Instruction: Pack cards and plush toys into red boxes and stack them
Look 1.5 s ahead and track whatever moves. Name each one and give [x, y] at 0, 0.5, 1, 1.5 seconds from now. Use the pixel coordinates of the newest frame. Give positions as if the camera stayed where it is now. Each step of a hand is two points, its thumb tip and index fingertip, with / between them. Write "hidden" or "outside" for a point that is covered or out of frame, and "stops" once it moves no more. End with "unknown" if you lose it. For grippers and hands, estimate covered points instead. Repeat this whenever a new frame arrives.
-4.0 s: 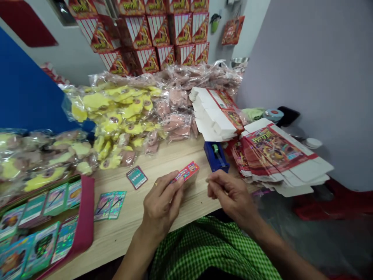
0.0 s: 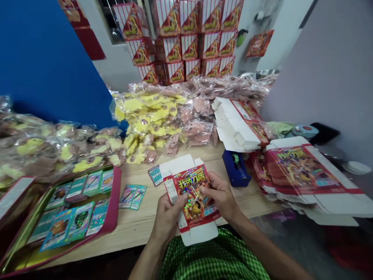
red printed carton with white flaps: [193, 198] [204, 234] [200, 244] [198, 245]
left hand: [190, 196]/[190, 190] [184, 202]/[188, 206] [181, 211]/[182, 213] [186, 215]/[188, 210]
right hand: [199, 184]/[198, 181] [206, 195]/[211, 206] [203, 203]/[205, 213] [202, 210]/[204, 215]

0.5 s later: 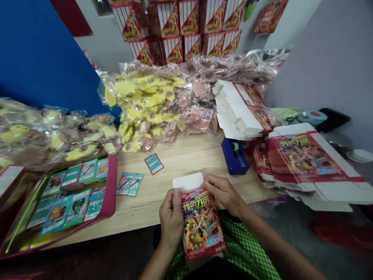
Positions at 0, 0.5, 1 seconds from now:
red printed carton with white flaps: [200, 220] [195, 230] [194, 231]
left hand: [180, 190]/[185, 194] [178, 199]/[179, 200] [182, 202]/[185, 198]
right hand: [203, 184]/[208, 194] [199, 191]/[201, 201] [199, 198]/[201, 202]

